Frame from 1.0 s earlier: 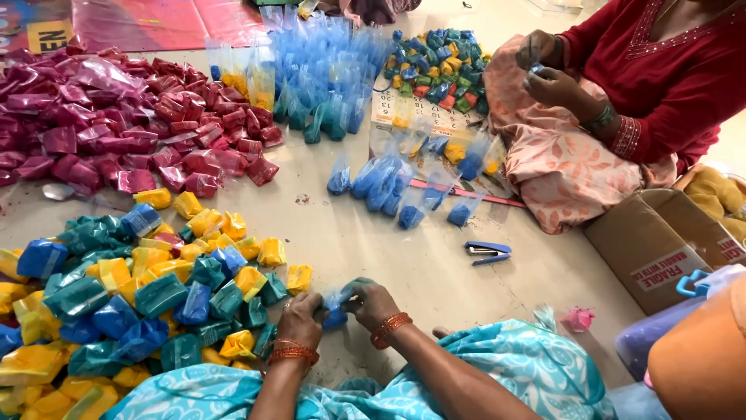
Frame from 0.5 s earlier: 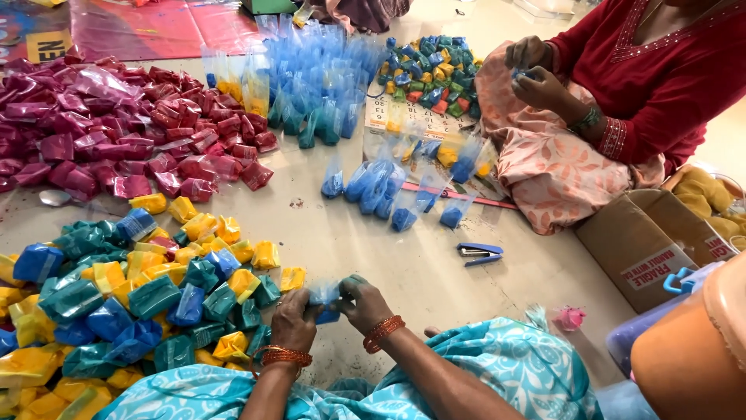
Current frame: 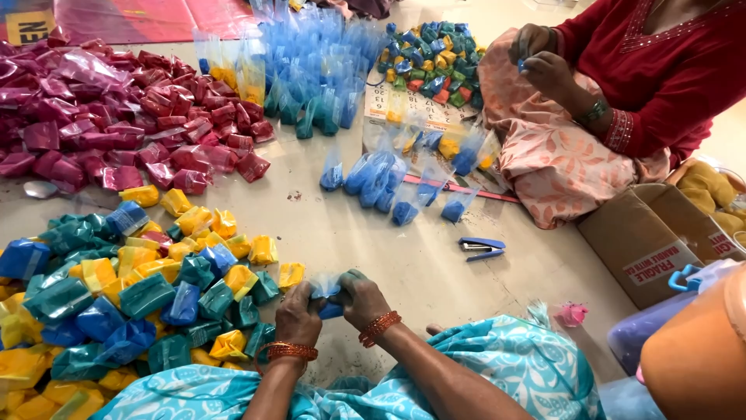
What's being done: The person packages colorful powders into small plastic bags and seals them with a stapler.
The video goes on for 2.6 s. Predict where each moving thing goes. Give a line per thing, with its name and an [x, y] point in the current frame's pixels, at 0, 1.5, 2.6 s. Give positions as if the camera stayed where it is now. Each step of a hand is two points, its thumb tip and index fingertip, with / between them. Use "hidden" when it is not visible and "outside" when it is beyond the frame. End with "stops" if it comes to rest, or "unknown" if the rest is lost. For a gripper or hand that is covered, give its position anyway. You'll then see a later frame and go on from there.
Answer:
small plastic bag of blue powder: [330, 300] [308, 291] [330, 300]
left hand: [319, 298]/[312, 293] [307, 286]/[305, 279] [323, 300]/[313, 295]
right hand: [339, 295]/[340, 290] [324, 305]/[323, 281] [335, 299]/[340, 291]

